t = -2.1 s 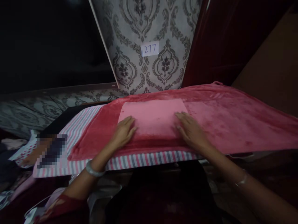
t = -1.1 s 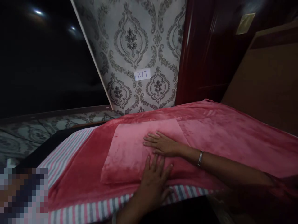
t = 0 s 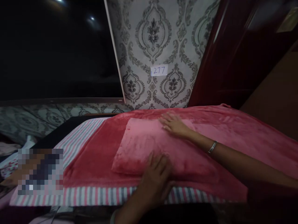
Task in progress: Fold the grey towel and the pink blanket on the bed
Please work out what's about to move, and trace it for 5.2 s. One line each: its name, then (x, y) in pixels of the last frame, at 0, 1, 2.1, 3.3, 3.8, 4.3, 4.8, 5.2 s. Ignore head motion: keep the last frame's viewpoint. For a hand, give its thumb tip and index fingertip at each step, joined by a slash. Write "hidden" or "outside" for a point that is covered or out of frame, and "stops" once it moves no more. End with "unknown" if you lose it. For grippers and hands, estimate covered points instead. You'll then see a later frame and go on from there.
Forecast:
left hand: (170, 182)/(174, 164) (161, 185)/(159, 163) (144, 180)/(141, 162) (165, 182)/(165, 164) (163, 178)/(167, 161) (168, 164)/(175, 154) (187, 145)/(195, 136) (184, 123)/(185, 121)
right hand: (161, 128)/(157, 121) (146, 130)/(143, 124) (131, 127)/(129, 123) (158, 127)/(154, 121) (162, 129)/(159, 120) (189, 178)/(181, 157) (184, 183)/(179, 160) (182, 171)/(178, 160)

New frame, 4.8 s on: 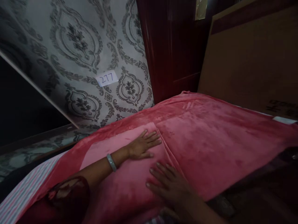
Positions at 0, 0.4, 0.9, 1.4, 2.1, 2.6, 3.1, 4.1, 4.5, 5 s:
left hand: (155, 157)/(162, 142) (151, 129)/(153, 125) (143, 144)/(146, 132) (151, 221)/(149, 188) outside/(147, 196) outside/(123, 206) outside/(122, 209) outside/(99, 207) outside/(95, 205) (136, 222)/(129, 195)
right hand: (161, 211)/(148, 184) (157, 193)/(147, 184) (161, 210)/(149, 185) (131, 181)/(120, 172) (122, 148)/(118, 140) (109, 169)/(101, 161) (113, 146)/(112, 139) (100, 148)/(100, 144) (104, 188)/(99, 174) (146, 165)/(140, 152)

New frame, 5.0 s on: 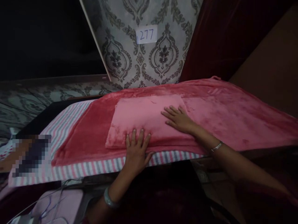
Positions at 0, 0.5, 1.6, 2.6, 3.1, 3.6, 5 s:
folded pink fleece blanket: (149, 120) (149, 120) (149, 120) (152, 120) (149, 119) (144, 93) (153, 121)
left hand: (152, 150)/(150, 134) (177, 146)/(175, 129) (155, 139)/(157, 127) (112, 128)/(106, 123) (118, 121)/(111, 109) (96, 87)/(95, 76) (120, 144)/(110, 129)
right hand: (165, 122)/(160, 113) (169, 109)/(165, 100) (195, 114)/(192, 107) (197, 130)/(194, 121) (189, 121)/(188, 111) unknown

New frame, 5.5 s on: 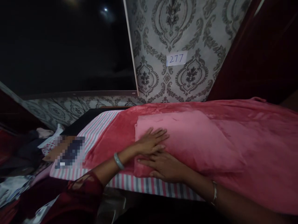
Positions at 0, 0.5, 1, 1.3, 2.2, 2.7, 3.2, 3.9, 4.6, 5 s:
left hand: (164, 145)/(169, 134) (151, 118)/(151, 117) (183, 142)/(191, 136) (174, 127)/(177, 120) (203, 135)/(208, 127) (199, 115)/(196, 112) (209, 124)/(209, 118) (202, 114)/(202, 113) (187, 127)/(188, 120) (186, 130)/(188, 122)
right hand: (147, 176)/(137, 160) (147, 174)/(137, 159) (165, 168)/(155, 155) (167, 171)/(156, 155) (189, 168)/(178, 152) (189, 167)/(177, 151) (199, 154)/(190, 141) (203, 157)/(197, 141) (203, 157)/(196, 141) (189, 160)/(183, 144)

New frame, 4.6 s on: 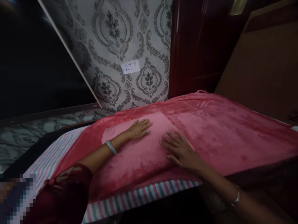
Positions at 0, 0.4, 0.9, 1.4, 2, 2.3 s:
left hand: (150, 130)/(152, 122) (151, 133)/(153, 124) (124, 165)/(127, 149) (101, 174)/(97, 158) (102, 182)/(107, 165) (99, 184)/(110, 171)
right hand: (164, 156)/(157, 142) (156, 162)/(149, 148) (177, 148)/(171, 135) (190, 139)/(186, 131) (194, 146)/(184, 132) (192, 147)/(183, 136)

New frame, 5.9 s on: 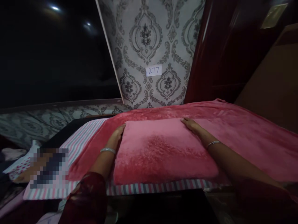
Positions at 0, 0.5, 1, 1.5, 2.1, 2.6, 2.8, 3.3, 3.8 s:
left hand: (127, 122)/(129, 123) (129, 123)/(129, 124) (129, 122)/(128, 120) (148, 137)/(148, 128) (142, 129)/(142, 123) (141, 124)/(141, 119) (157, 130)/(157, 123) (149, 128)/(148, 122) (138, 123)/(136, 121)
right hand: (180, 120)/(180, 117) (182, 119)/(182, 119) (177, 121)/(178, 114) (157, 147)/(151, 136) (166, 129)/(163, 123) (172, 122)/(172, 116) (162, 126)/(160, 121) (169, 126)/(167, 122) (175, 123)/(175, 120)

